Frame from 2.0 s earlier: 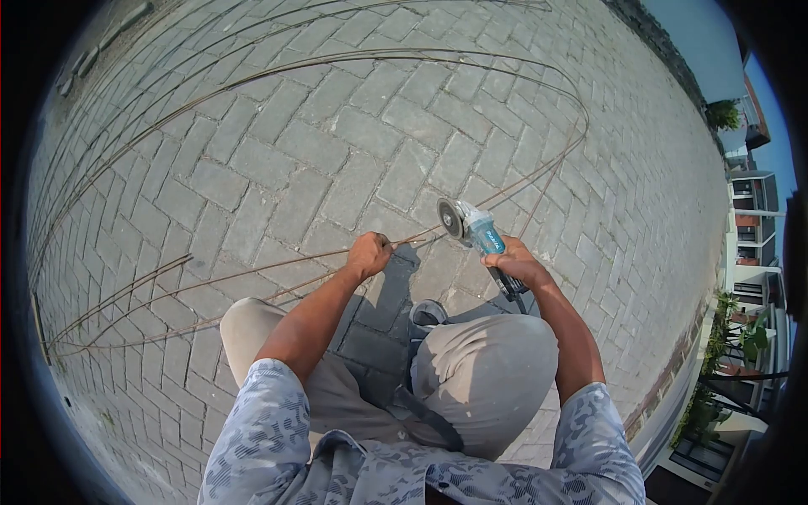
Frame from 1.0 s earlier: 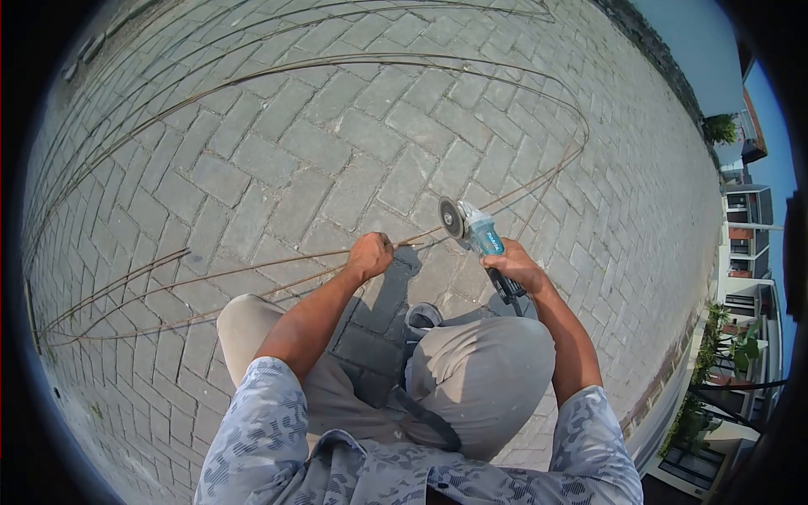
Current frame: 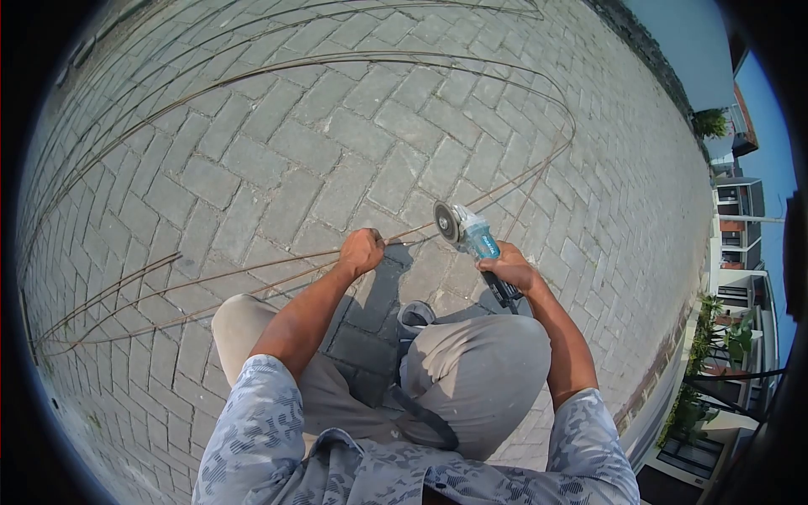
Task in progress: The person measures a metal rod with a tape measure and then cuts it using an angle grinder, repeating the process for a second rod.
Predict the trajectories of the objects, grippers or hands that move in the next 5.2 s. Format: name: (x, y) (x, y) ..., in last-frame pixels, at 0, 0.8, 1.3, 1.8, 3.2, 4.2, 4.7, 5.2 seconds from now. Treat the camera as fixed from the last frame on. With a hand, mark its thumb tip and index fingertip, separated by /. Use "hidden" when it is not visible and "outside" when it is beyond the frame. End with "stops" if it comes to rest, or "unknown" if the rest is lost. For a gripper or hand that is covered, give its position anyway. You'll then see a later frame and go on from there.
teal angle grinder: (476, 237) (477, 239) (481, 252) (505, 219) (453, 219) (446, 239) stops
straight length of thin steel rod: (231, 271) (232, 272) (230, 273) (234, 273) (205, 278) (120, 323) stops
long bent steel rod: (360, 53) (364, 52) (364, 55) (58, 235) stops
left hand: (384, 242)/(378, 243) (389, 246)/(381, 247) (386, 236)/(378, 237) (431, 275)/(420, 254) (454, 274)/(433, 257) (313, 295)/(302, 280) (309, 295)/(295, 283) (306, 298)/(296, 281)
right hand: (480, 265)/(485, 262) (481, 267)/(486, 267) (482, 277)/(486, 277) (491, 238)/(492, 242) (440, 232)/(444, 232) unknown

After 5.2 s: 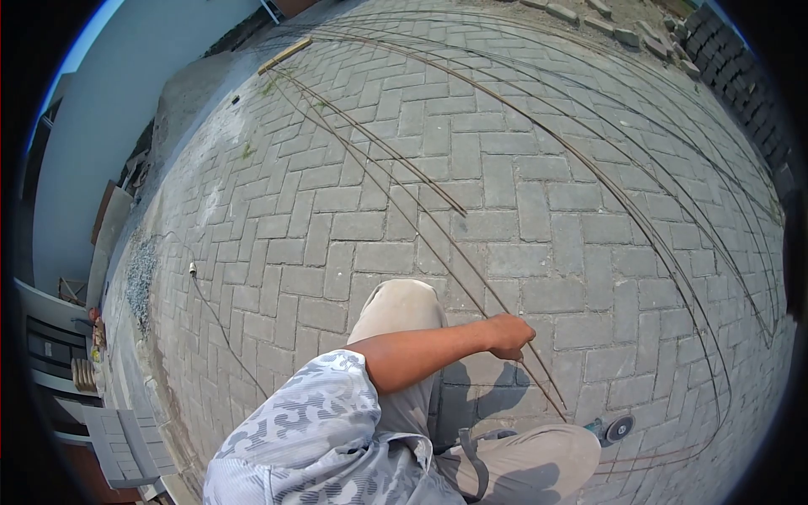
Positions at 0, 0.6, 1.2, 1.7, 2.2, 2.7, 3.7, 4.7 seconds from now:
straight length of thin steel rod: (398, 186) (405, 191) (421, 197) (403, 187) (373, 118) stops
straight length of thin steel rod: (388, 198) (395, 203) (401, 205) (392, 198) (405, 193) (418, 196) (438, 206) (404, 191)
left hand: (515, 357)/(521, 341) (512, 362)/(517, 343) (498, 377)/(506, 355) (499, 376)/(506, 355) (499, 378)/(505, 357) (503, 378)/(509, 358) (501, 371)/(503, 351) (455, 178)/(461, 176)

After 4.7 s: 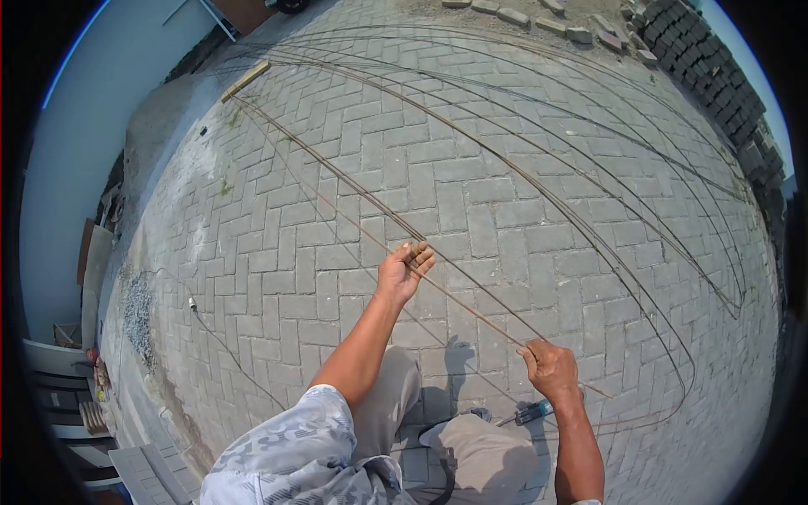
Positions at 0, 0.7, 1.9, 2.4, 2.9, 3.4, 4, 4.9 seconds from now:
straight length of thin steel rod: (372, 236) (250, 49) (329, 50) (394, 27) (453, 63) (434, 129) (434, 129) hidden
left hand: (407, 245)/(412, 241) (347, 124)/(361, 125) (418, 88)/(427, 95) (476, 35)/(471, 43) (495, 80)/(469, 92) (253, 171)/(248, 189) (209, 205)/(218, 220) (166, 137)/(171, 144)
right hand: (522, 349)/(529, 349) (586, 413)/(583, 413) (661, 195)/(665, 213) (717, 179)/(721, 191) (722, 198)/(725, 205) (708, 202)/(709, 204) (506, 95)/(517, 97) (341, 19)/(349, 20)

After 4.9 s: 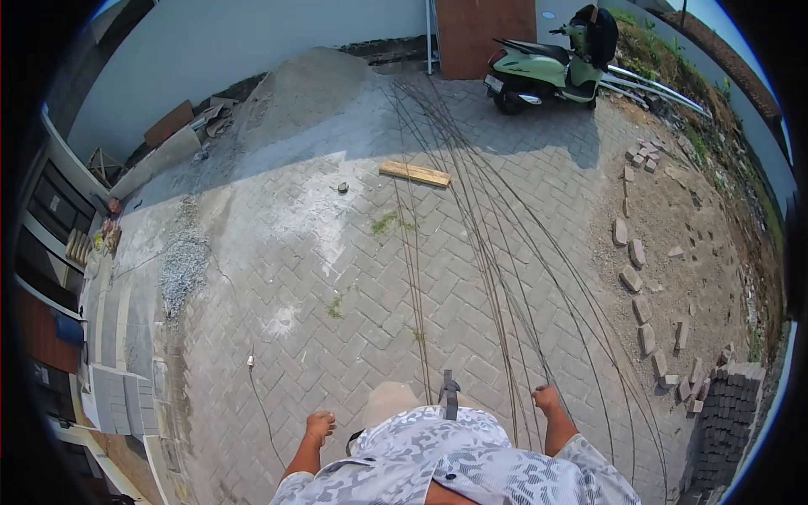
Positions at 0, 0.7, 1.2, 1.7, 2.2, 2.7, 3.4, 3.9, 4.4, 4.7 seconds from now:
left hand: (333, 416)/(333, 414) (311, 231)/(313, 233) (345, 172)/(345, 175) (311, 120)/(312, 124) (335, 67)/(334, 70) (325, 73)/(325, 76) (360, 36)/(359, 39) (372, 45)/(373, 47) stops
right hand: (530, 392)/(535, 389) (467, 266)/(473, 271) (465, 135)/(468, 137) (418, 120)/(421, 124) (403, 89)/(405, 93) (397, 52)/(400, 55) (394, 56)/(394, 58) (411, 49)/(412, 51) (422, 73)/(427, 75) (423, 77)/(425, 79)

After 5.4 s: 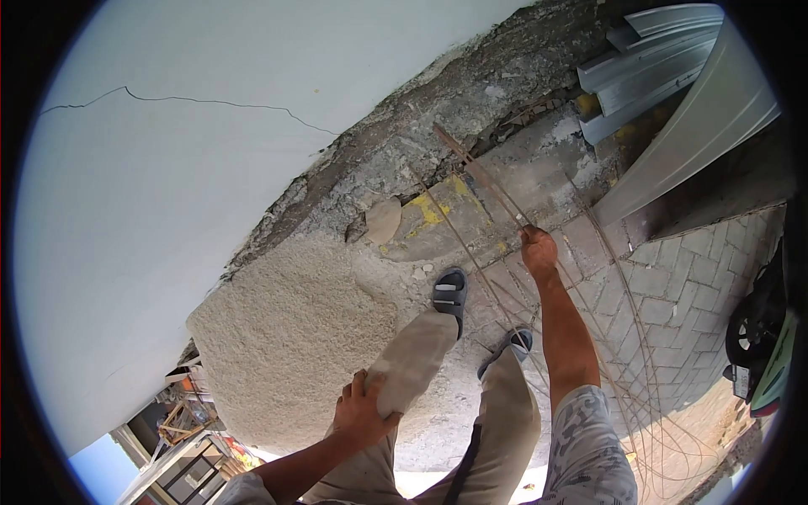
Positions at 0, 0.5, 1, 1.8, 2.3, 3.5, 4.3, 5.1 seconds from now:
left hand: (397, 416)/(380, 375) (392, 411)/(374, 371) (404, 419)/(390, 376) (459, 453)/(458, 428) outside outside outside outside
right hand: (521, 230)/(525, 233) (517, 226)/(524, 223) (526, 389)/(538, 377) outside outside outside outside outside

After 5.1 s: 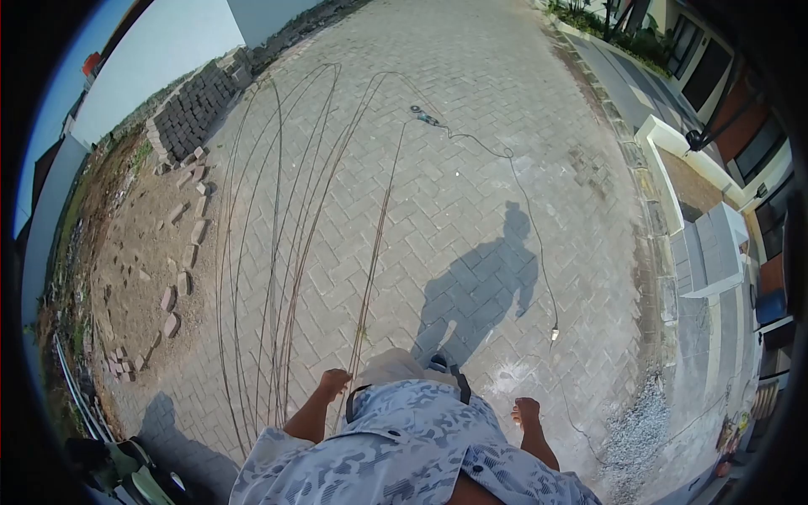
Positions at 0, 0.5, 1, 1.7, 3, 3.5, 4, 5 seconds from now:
long bent steel rod: (302, 259) (302, 259) (302, 259) (302, 259) (302, 259) (302, 259) (302, 259) (341, 133)
left hand: (350, 378)/(349, 378) (367, 280)/(367, 284) (397, 148)/(392, 156) (397, 110)/(395, 119) (410, 76)/(412, 86) (402, 73)/(402, 84) (389, 80)/(389, 86) (349, 131)/(346, 134)
right hand: (515, 402)/(514, 403) (514, 244)/(515, 246) (525, 195)/(526, 197) (450, 90)/(451, 92) (409, 64)/(407, 67) (410, 69)/(410, 72) (403, 68)/(404, 69) (425, 116)/(426, 119)

